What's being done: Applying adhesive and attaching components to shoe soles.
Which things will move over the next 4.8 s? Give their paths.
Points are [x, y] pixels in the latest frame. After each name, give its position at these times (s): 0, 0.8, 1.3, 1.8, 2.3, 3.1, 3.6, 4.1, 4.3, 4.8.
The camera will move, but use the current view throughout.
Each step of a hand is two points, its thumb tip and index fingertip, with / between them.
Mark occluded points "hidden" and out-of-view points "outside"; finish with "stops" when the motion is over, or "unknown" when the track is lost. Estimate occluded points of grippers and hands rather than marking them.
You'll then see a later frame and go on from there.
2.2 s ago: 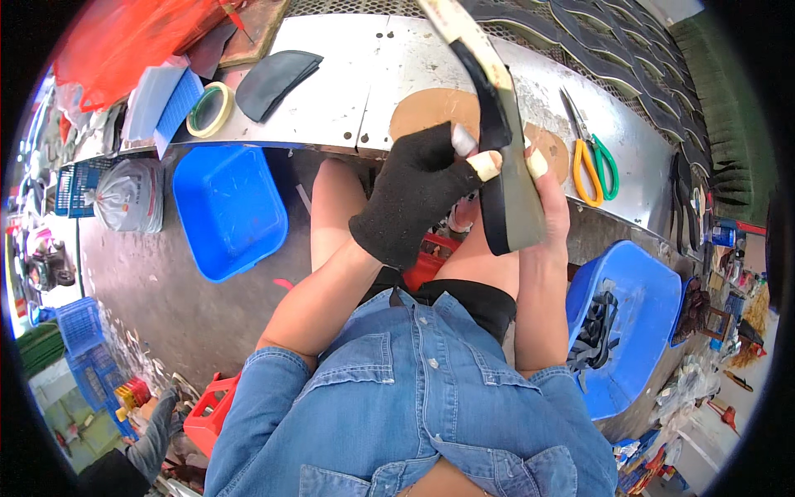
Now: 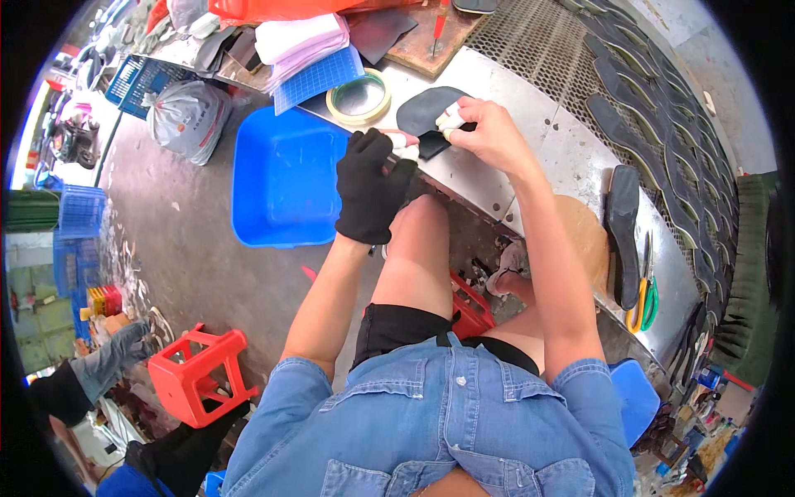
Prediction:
black shoe sole with olive and cream underside: [622, 230] [622, 230] [633, 267] [598, 288] [592, 276] [589, 274] [597, 279] stops
dark grey leather toe piece: [427, 112] [590, 217] [619, 224] [658, 256] [654, 237] [648, 231] [689, 260] [635, 246] [638, 241] [653, 238]
left hand: [413, 164]/[413, 145] [517, 170]/[531, 165] [556, 166]/[563, 166] [598, 207]/[609, 191] [574, 197]/[593, 191] [581, 259]/[585, 198] [587, 218]/[608, 202] [579, 219]/[578, 192] [571, 209]/[577, 193] [579, 252]/[589, 199]
right hand: [452, 135]/[448, 125] [610, 250]/[634, 235] [647, 276]/[634, 252] [605, 316]/[603, 296] [599, 303]/[596, 284] [601, 296]/[596, 279] [596, 304]/[592, 285] [605, 306]/[606, 285] stops

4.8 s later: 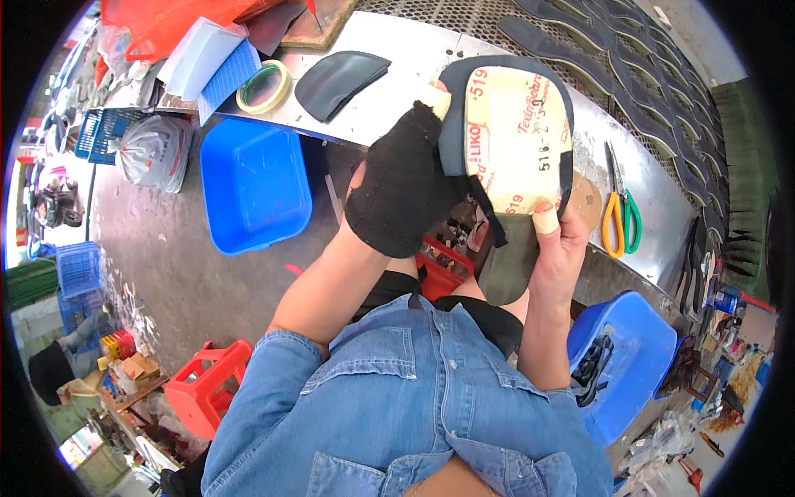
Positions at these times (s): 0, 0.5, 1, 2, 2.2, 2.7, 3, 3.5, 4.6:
black shoe sole with olive and cream underside: [515, 184] [525, 174] [530, 182] [533, 185] [551, 181] [533, 192] [535, 190] [513, 182] [511, 163]
dark grey leather toe piece: [478, 68] [517, 60] [535, 72] [535, 64] [521, 55] [527, 68] [533, 80] [491, 74] [464, 56]
scissors with yellow and green handles: [619, 204] [619, 204] [619, 204] [619, 204] [619, 204] [619, 204] [619, 204] [615, 193] [579, 213]
left hand: [469, 154]/[458, 91] [490, 182]/[498, 150] [494, 180]/[495, 151] [502, 165]/[502, 155] [498, 170]/[500, 141] [508, 189]/[506, 161] [498, 202]/[496, 167] [483, 185]/[475, 153] [489, 185]/[466, 142]
right hand: [537, 208]/[531, 187] [541, 211]/[540, 189] [574, 193]/[571, 164] [563, 271]/[527, 204] [595, 257]/[524, 211] [576, 263]/[534, 211] [596, 208]/[601, 171] [623, 224]/[634, 210] [574, 256]/[603, 213]

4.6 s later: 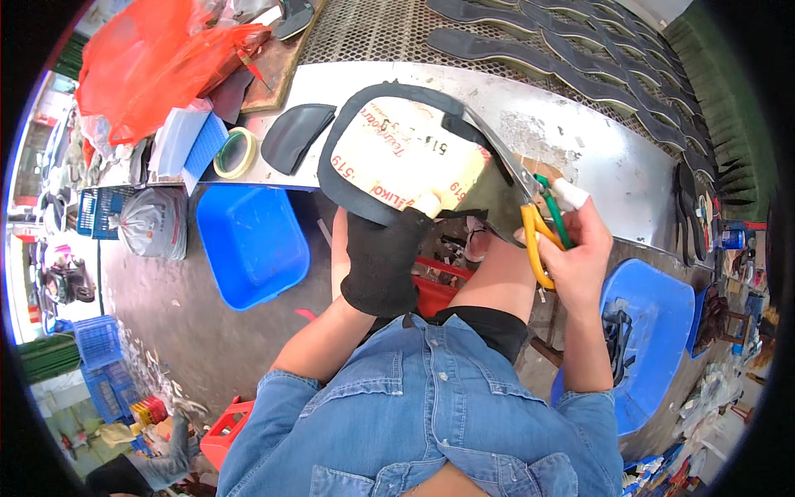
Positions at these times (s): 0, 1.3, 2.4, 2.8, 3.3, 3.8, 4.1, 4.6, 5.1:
black shoe sole with olive and cream underside: [441, 171] [438, 169] [436, 178] [438, 179] [451, 195] [430, 175] [429, 173] [433, 177] [436, 181]
dark grey leather toe piece: [375, 91] [379, 91] [386, 91] [386, 93] [407, 99] [384, 96] stops
scissors with yellow and green handles: [532, 199] [543, 206] [539, 204] [536, 207] [586, 179] [536, 212] [525, 211] [528, 209] [530, 206]
left hand: [422, 197]/[401, 164] [429, 196]/[404, 160] [437, 226]/[430, 167] [438, 217]/[410, 161] [442, 232]/[439, 176] [436, 204]/[412, 156] [448, 204]/[412, 152] [436, 233]/[434, 177] [437, 227]/[435, 174]
right hand: [534, 240]/[553, 191] [547, 244]/[570, 202] [534, 233]/[565, 194] [526, 240]/[561, 194] [582, 190]/[598, 180] [538, 251]/[561, 195] [528, 246]/[551, 197] [529, 243]/[548, 194] [521, 237]/[553, 184]

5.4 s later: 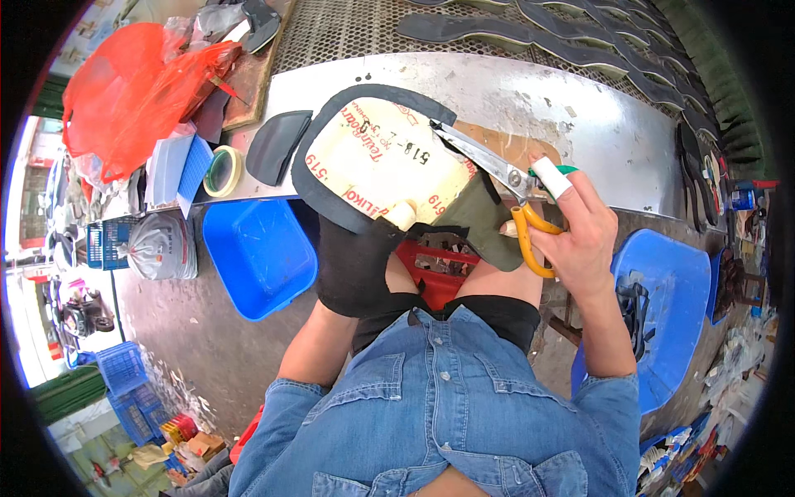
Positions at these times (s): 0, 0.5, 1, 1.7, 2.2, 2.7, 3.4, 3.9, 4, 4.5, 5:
black shoe sole with olive and cream underside: [416, 176] [424, 184] [445, 197] [462, 173] [466, 167] [538, 167] [694, 160] hidden hidden hidden hidden
dark grey leather toe piece: [352, 92] [367, 94] [401, 96] [413, 81] [417, 111] [502, 108] [687, 132] hidden hidden hidden hidden
scissors with yellow and green handles: [518, 186] [520, 191] [588, 140] [587, 149] stops
black shoe sole with olive and cream underside: hidden hidden hidden hidden hidden hidden hidden outside outside outside [372, 8]
left hand: [414, 225]/[390, 164] [413, 212]/[382, 151] [417, 216]/[404, 159] [417, 172]/[421, 144] [435, 164]/[438, 147] [403, 129]/[425, 116] [385, 136]/[390, 121] [359, 124]/[357, 115] [369, 132]/[368, 118] [373, 143]/[373, 124] [344, 125]/[336, 106]
right hand: [524, 221]/[539, 168] [521, 218]/[537, 169] [588, 155]/[603, 152] [524, 259]/[476, 209] [510, 237]/[511, 177] [566, 232]/[602, 189] [719, 180]/[733, 178] [478, 5]/outside outside outside [434, 4]/outside

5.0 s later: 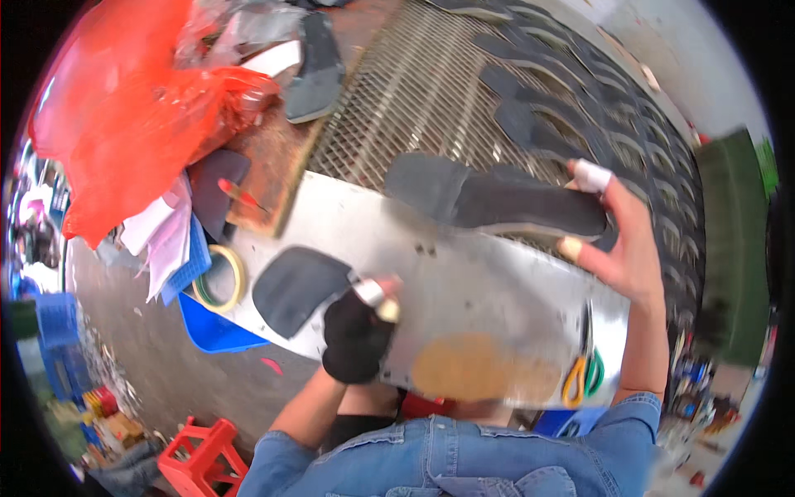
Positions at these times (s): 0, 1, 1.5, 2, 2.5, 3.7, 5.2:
black shoe sole with olive and cream underside: [499, 201] [485, 307] stops
long dark grey leather strip: hidden hidden [558, 461] [506, 440] [523, 435] [524, 442] [538, 467]
left hand: [391, 306]/[389, 283] [452, 411]/[462, 400] [530, 447]/[531, 450] [507, 444]/[510, 433] [500, 444]/[527, 432] [507, 455]/[529, 441] outside
right hand: [566, 244]/[577, 171] [552, 420]/[556, 424] [541, 477]/[548, 472] [538, 457]/[543, 448] [519, 444]/[523, 435] [518, 445]/[523, 439] [404, 460]/[419, 407]

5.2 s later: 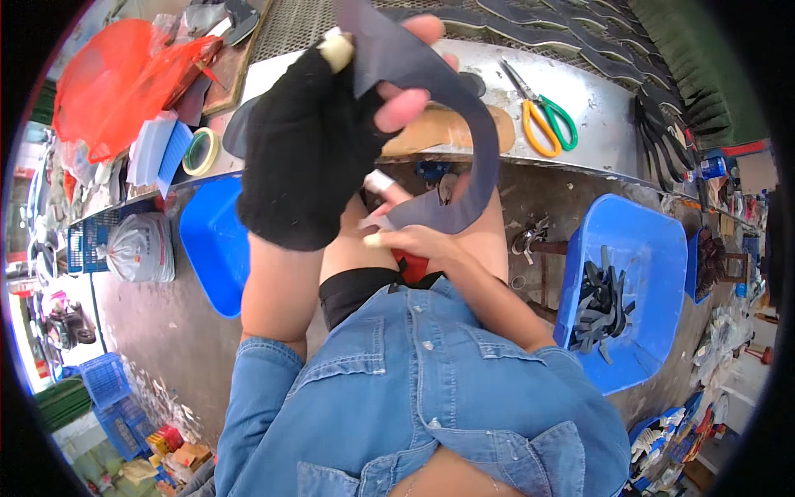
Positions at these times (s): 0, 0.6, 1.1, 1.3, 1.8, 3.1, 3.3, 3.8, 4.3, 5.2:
black shoe sole with olive and cream underside: [467, 84] [467, 84] [467, 84] [467, 84] [467, 84] [467, 84] [467, 84] [467, 84] [389, 82] [284, 200]
long dark grey leather strip: [472, 118] [378, 125] [312, 116] [327, 147] [412, 149] [310, 142] [326, 153] [315, 131] [325, 121] [322, 101]
left hand: [326, 64]/[391, 10] [312, 152]/[342, 58] [262, 129]/[294, 84] [237, 140]/[266, 94] [314, 220]/[331, 227] [290, 127]/[305, 145] [274, 123]/[297, 130] [303, 140]/[335, 112] [299, 117]/[328, 105] [317, 98]/[340, 84]
right hand: [366, 242]/[368, 183] [565, 207]/[580, 155] [380, 161]/[391, 89] [357, 214]/[338, 183] [423, 182]/[401, 150] [318, 97]/[317, 83] [276, 123]/[273, 123] [362, 117]/[347, 89] [440, 102]/[440, 63] [398, 203]/[393, 151]

